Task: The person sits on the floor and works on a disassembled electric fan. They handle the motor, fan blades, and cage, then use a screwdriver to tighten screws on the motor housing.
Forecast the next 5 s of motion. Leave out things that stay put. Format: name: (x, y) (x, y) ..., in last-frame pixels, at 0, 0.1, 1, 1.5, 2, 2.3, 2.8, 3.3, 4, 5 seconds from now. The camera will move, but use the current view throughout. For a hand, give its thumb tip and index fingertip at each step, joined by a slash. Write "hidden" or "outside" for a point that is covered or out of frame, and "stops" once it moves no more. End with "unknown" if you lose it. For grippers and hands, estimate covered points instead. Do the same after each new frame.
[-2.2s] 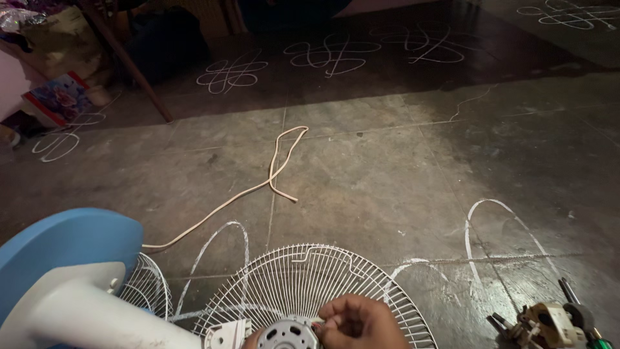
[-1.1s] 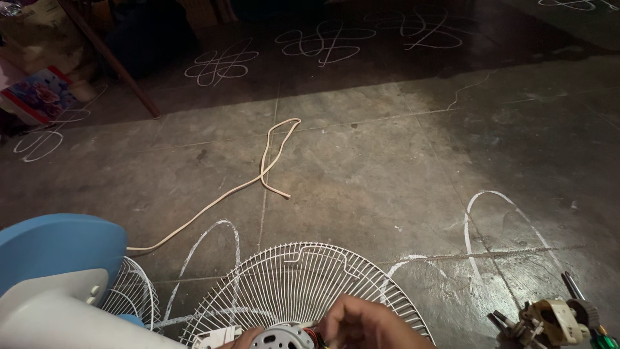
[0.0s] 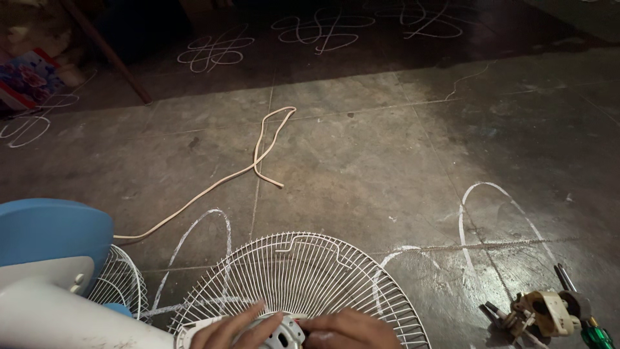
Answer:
silver fan motor: (281, 334) (280, 334) (276, 344) outside (273, 345) (276, 348) outside outside outside outside
blue and white fan stand: (46, 281) (46, 281) (46, 281) (46, 281) (46, 281) (46, 281) (46, 281) (33, 299) (29, 303) (27, 301)
left hand: (266, 344)/(271, 321) (270, 343)/(275, 324) (265, 345)/(271, 323) outside/(277, 324) (267, 345)/(267, 320) outside/(274, 327) outside/(246, 308) outside/(205, 338) (217, 336)/(217, 330) (227, 340)/(231, 334)
right hand: (309, 339)/(306, 332) (313, 339)/(306, 330) outside/(312, 334) outside/(313, 345) outside/(307, 340) outside/(310, 344) outside outside/(255, 323) outside/(255, 322) outside/(238, 336)

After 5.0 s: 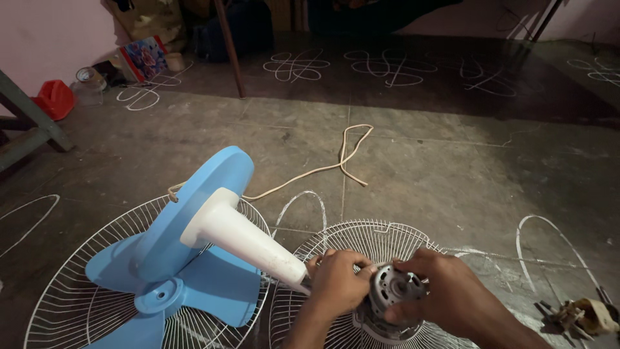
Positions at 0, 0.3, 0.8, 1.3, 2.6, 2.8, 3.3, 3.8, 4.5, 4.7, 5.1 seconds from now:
long metal screw: outside outside outside outside outside outside outside (530, 339) (432, 295) (429, 297) (426, 299)
left hand: (376, 271)/(372, 270) (373, 266)/(367, 258) (318, 326)/(274, 313) (333, 339)/(274, 312) outside/(492, 348) outside/(487, 348) outside (447, 347)/(423, 313) (417, 318)/(409, 285) (415, 317)/(406, 282) (411, 322)/(404, 282)
right hand: (390, 319)/(394, 266) (406, 325)/(411, 264) outside/(482, 335) outside/(486, 331) outside/(544, 339) outside/(551, 347) outside (543, 345)/(546, 338) (451, 311)/(454, 303) (445, 310)/(448, 301) (439, 316)/(440, 301)

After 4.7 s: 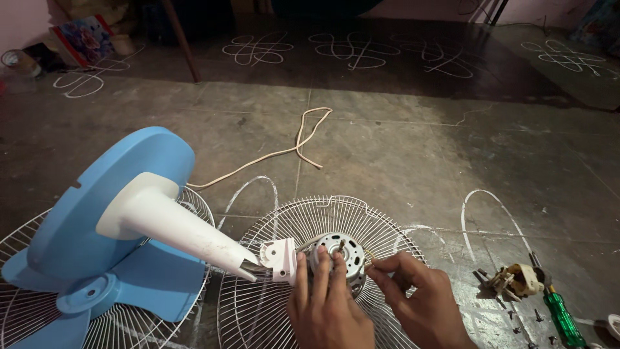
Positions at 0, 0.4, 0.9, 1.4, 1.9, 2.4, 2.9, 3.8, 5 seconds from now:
long metal screw: (458, 313) (458, 313) (458, 313) (458, 313) (458, 313) (458, 313) (458, 313) (455, 309) (470, 305)
left hand: (346, 286)/(337, 253) (343, 291)/(337, 253) (346, 287)/(338, 254) (341, 300)/(329, 247) (314, 294)/(287, 245) (363, 275)/(332, 243) (459, 332)/(427, 280) outside/(441, 318) (485, 315)/(476, 307)
right hand: (374, 276)/(377, 268) (369, 283)/(370, 269) (375, 291)/(374, 265) (454, 313)/(454, 293) (508, 309)/(507, 290) (521, 303)/(522, 288) (516, 305)/(515, 287) (480, 314)/(471, 298) (506, 305)/(497, 301)

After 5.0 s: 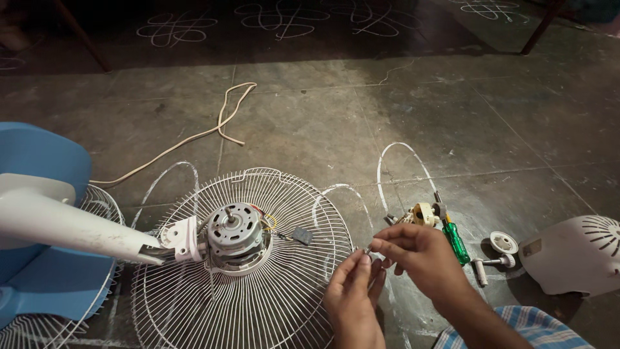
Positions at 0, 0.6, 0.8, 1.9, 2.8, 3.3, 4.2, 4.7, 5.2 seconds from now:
long metal screw: (368, 251) (322, 242) (293, 240) (182, 251) (193, 254) hidden hidden hidden hidden
left hand: (364, 257)/(363, 252) (301, 252)/(305, 243) (267, 251)/(273, 240) (182, 260)/(176, 255) (182, 266)/(178, 263) (196, 271)/(193, 259) (233, 271)/(214, 265) (230, 271)/(212, 273) (305, 288)/(286, 281)
right hand: (378, 245)/(375, 243) (343, 248)/(332, 237) (317, 244)/(309, 234) (205, 255)/(180, 242) (212, 259)/(189, 251) (223, 267)/(202, 255) (382, 263)/(382, 253) (389, 259)/(394, 245) (365, 274)/(365, 252)

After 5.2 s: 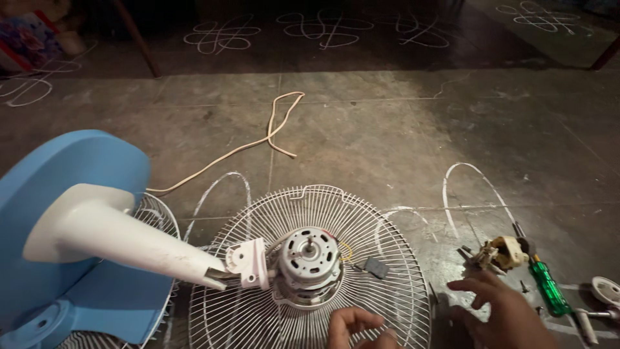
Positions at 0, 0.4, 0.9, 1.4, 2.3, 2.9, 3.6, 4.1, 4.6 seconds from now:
long metal screw: (433, 293) (433, 293) (437, 295) (440, 292) (437, 281) (455, 269) (455, 260) (423, 251) (321, 184)
left hand: (388, 325)/(364, 313) (432, 345)/(415, 320) (438, 311)/(432, 280) (441, 307)/(431, 284) (430, 272)/(426, 270) (443, 268)/(438, 257) (430, 264)/(433, 255) (393, 274)/(393, 258) (292, 203)/(295, 185)
right hand: (451, 313)/(448, 286) (439, 313)/(432, 288) (441, 308)/(446, 291) (447, 303)/(452, 295) (449, 290)/(443, 283) (473, 277)/(464, 268) (492, 269)/(469, 254) (462, 251)/(437, 235) (341, 186)/(336, 172)

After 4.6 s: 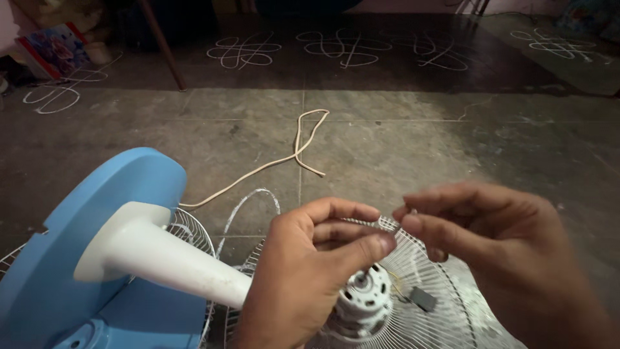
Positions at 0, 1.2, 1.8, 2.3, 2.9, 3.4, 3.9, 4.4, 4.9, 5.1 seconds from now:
long metal screw: (402, 225) (332, 264) (330, 263) hidden hidden hidden hidden hidden hidden hidden
left hand: (381, 248)/(375, 225) (325, 266)/(317, 258) (322, 260)/(316, 257) (323, 267)/(316, 259) (324, 276)/(318, 263) (341, 259)/(337, 248) (328, 280)/(320, 274) (332, 246)/(317, 234) (417, 245)/(385, 209) (446, 252)/(406, 213)
right hand: (425, 229)/(415, 212) (335, 271)/(342, 263) (339, 268)/(348, 269) (336, 267)/(334, 266) (333, 266)/(335, 265) (360, 256)/(352, 257) (370, 255)/(363, 262) (480, 246)/(478, 245) (619, 305)/(612, 322) outside/(610, 310)

